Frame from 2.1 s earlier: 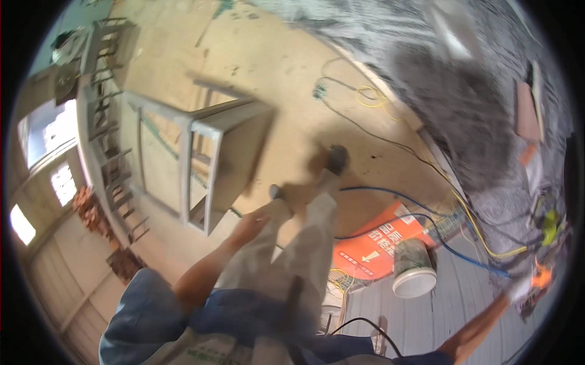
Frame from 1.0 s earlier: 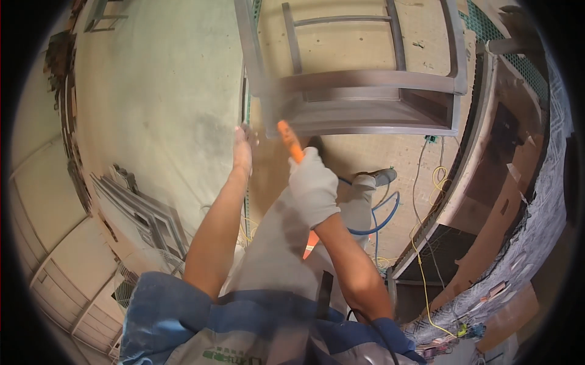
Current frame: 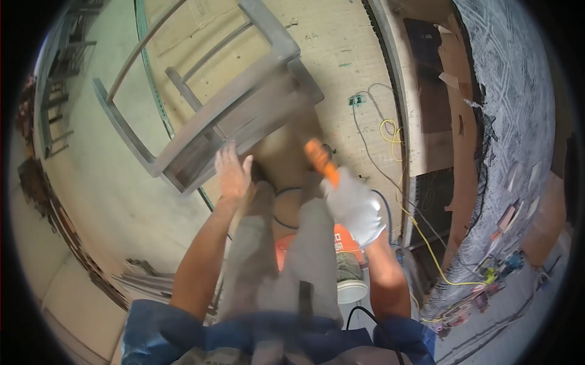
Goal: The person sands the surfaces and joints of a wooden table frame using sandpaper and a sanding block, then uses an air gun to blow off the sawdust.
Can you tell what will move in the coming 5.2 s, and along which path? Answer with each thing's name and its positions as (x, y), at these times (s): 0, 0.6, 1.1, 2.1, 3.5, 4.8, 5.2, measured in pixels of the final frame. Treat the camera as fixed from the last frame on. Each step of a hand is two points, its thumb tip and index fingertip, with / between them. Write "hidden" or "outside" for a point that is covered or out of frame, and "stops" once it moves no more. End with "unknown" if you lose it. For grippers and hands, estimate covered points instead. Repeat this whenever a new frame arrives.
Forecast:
wooden table frame: (224, 105) (236, 87) (240, 73) (242, 73) (257, 74) (239, 69) (239, 71)
slim orange hand tool: (323, 162) (400, 240) (508, 282) hidden hidden hidden hidden
gray sanding sponge: (507, 209) (507, 209) (507, 209) (262, 80) (236, 42) (226, 57) (250, 34)
left hand: (247, 158)/(230, 143) (258, 118)/(245, 112) (256, 95)/(241, 100) (236, 98)/(225, 77) (257, 68)/(260, 42) (231, 87)/(225, 65) (228, 91)/(223, 69)
right hand: (328, 180)/(343, 179) (392, 251)/(403, 242) (499, 269)/(508, 270) (254, 93)/(292, 71) (241, 55)/(272, 35) (229, 69)/(263, 44) (262, 39)/(276, 21)

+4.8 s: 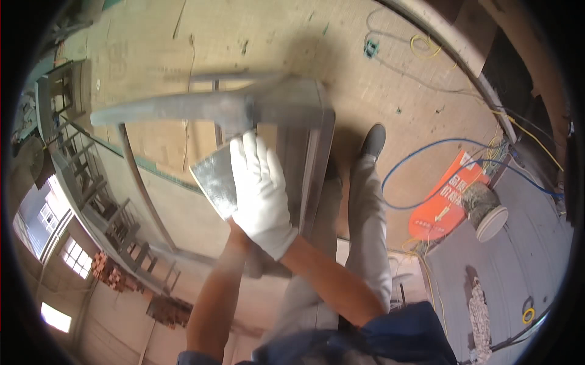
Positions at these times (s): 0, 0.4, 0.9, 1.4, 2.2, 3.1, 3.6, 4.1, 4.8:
wooden table frame: (247, 160) (251, 161) (244, 164) (242, 158) (248, 164) (247, 170) (251, 169) (244, 178) (253, 175)
gray sanding sponge: (222, 180) (211, 139) (254, 179) (219, 159) (300, 199) (299, 156) (307, 92) (338, 106) (304, 82)
left hand: (260, 179)/(233, 166) (261, 179)/(236, 168) (261, 184)/(231, 171) (266, 183)/(242, 172) (260, 173)/(235, 162) (231, 219)/(243, 217) (236, 161)/(250, 164) (254, 161)/(262, 167) (232, 164)/(248, 176)
right hand: (238, 177)/(235, 131) (228, 129)/(215, 96) (254, 167)/(241, 125) (212, 156)/(201, 122) (312, 198)/(300, 154) (299, 180)/(283, 144) (307, 103)/(304, 92) (337, 108)/(316, 96) (283, 93)/(273, 107)

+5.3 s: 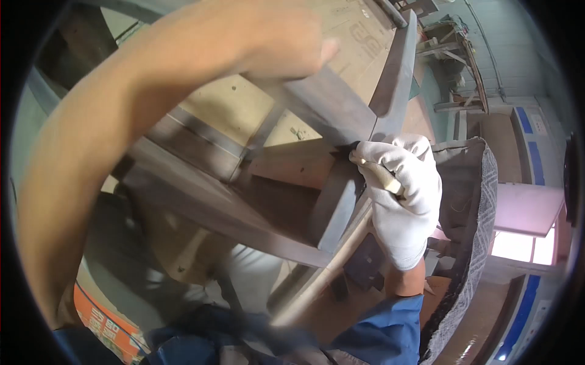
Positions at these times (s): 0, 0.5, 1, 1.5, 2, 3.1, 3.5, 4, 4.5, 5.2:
wooden table frame: (256, 137) (255, 129) (273, 109) (236, 122) (225, 141) (236, 154) (241, 147) (240, 145) (232, 140) (245, 131)
gray sanding sponge: (380, 175) (387, 201) (366, 181) (310, 257) (329, 264) (352, 208) (337, 225) (316, 248) (334, 243) (334, 215)
left hand: (332, 34)/(308, 25) (329, 46)/(263, 46) (315, 47)/(246, 44) (302, 58)/(225, 58) (310, 62)/(241, 64) (315, 77)/(289, 70) (312, 65)/(238, 63) (316, 65)/(245, 64) (311, 68)/(254, 70) (310, 58)/(234, 51)
right hand: (371, 177)/(369, 159) (372, 194)/(377, 179) (348, 183)/(355, 171) (307, 252)/(315, 245) (309, 272)/(314, 265) (338, 214)/(344, 211) (339, 226)/(342, 200) (325, 243)/(321, 223) (319, 260)/(340, 240) (330, 225)/(336, 228)

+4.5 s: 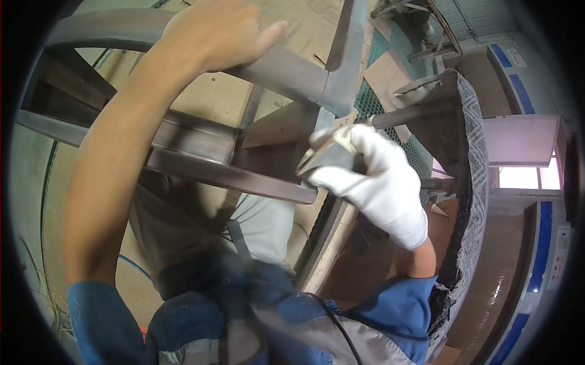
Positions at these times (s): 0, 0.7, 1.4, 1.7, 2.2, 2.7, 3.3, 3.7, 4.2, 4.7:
wooden table frame: (224, 100) (232, 91) (219, 73) (217, 86) (205, 80) (213, 100) (206, 73) (199, 54) (176, 59) (185, 75)
gray sanding sponge: (327, 155) (320, 131) (341, 138) (351, 142) (351, 170) (233, 192) (319, 186) (312, 215) (284, 191) (246, 180)
left hand: (271, 30)/(229, 44) (268, 24)/(209, 35) (253, 25)/(202, 39) (251, 30)/(207, 49) (143, 51)/(147, 19) (97, 40)/(107, 4) (108, 35)/(115, 3) (100, 26)/outside (91, 33)/outside (110, 42)/(104, 17)
right hand: (319, 173)/(332, 153) (319, 141)/(325, 142) (319, 124)/(325, 123) (348, 143)/(347, 130) (338, 180)/(343, 163) (246, 188)/(260, 177) (293, 219)/(327, 196) (308, 229)/(324, 207) (189, 211)/(210, 160) (183, 196)/(183, 144)

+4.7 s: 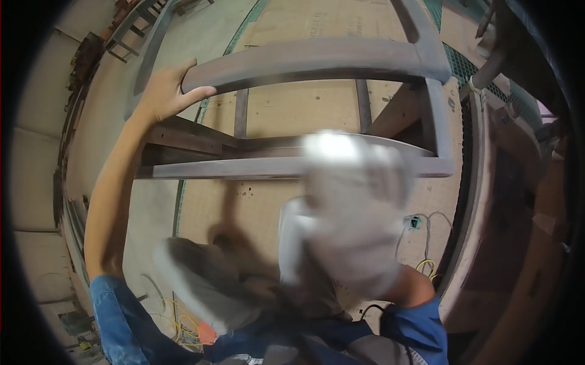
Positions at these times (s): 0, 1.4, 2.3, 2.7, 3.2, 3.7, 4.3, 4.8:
wooden table frame: (292, 96) (197, 110) (214, 115) (202, 113) (217, 113) (202, 110) (172, 112) (149, 118)
gray sanding sponge: (384, 164) (167, 180) (152, 166) (172, 171) (189, 172) (216, 172) (150, 168) (146, 134)
left hand: (206, 91)/(186, 76) (161, 82)/(170, 81) (158, 78)/(173, 67) (162, 82)/(168, 82) (166, 78)/(159, 83) (161, 75)/(159, 83) (163, 176)/(155, 142) (124, 128)/(132, 108)
right hand: (328, 194)/(318, 146) (170, 201)/(158, 173) (158, 193)/(148, 166) (179, 192)/(159, 157) (181, 185)/(165, 149) (216, 184)/(195, 144) (166, 178)/(134, 145) (146, 137)/(146, 119)

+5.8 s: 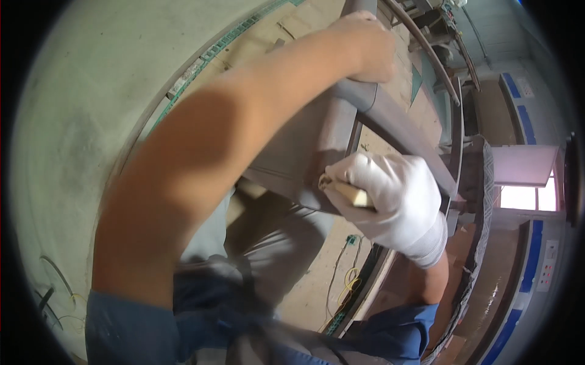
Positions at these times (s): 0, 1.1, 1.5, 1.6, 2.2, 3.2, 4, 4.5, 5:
wooden table frame: (361, 123) (348, 145) (340, 131) (337, 163) (353, 150) (360, 139) (357, 136) (359, 138) (352, 141)
gray sanding sponge: (347, 192) (355, 141) (296, 182) hidden hidden (352, 137) (367, 139) (349, 122) (326, 116)
left hand: (386, 62)/(370, 53) (395, 70)/(375, 67) (382, 58)/(365, 57) (397, 66)/(374, 65) (394, 66)/(362, 61) (390, 65)/(363, 65) (393, 63)/(363, 66) (394, 61)/(359, 62) (393, 66)/(362, 67)
right hand: (339, 187)/(336, 173) (353, 158)/(354, 154) (315, 175)/(307, 158) (320, 170)/(313, 144) (337, 138)/(345, 126) (358, 135)/(357, 107) (371, 144)/(370, 124) (347, 113)/(347, 96) (334, 123)/(338, 111)

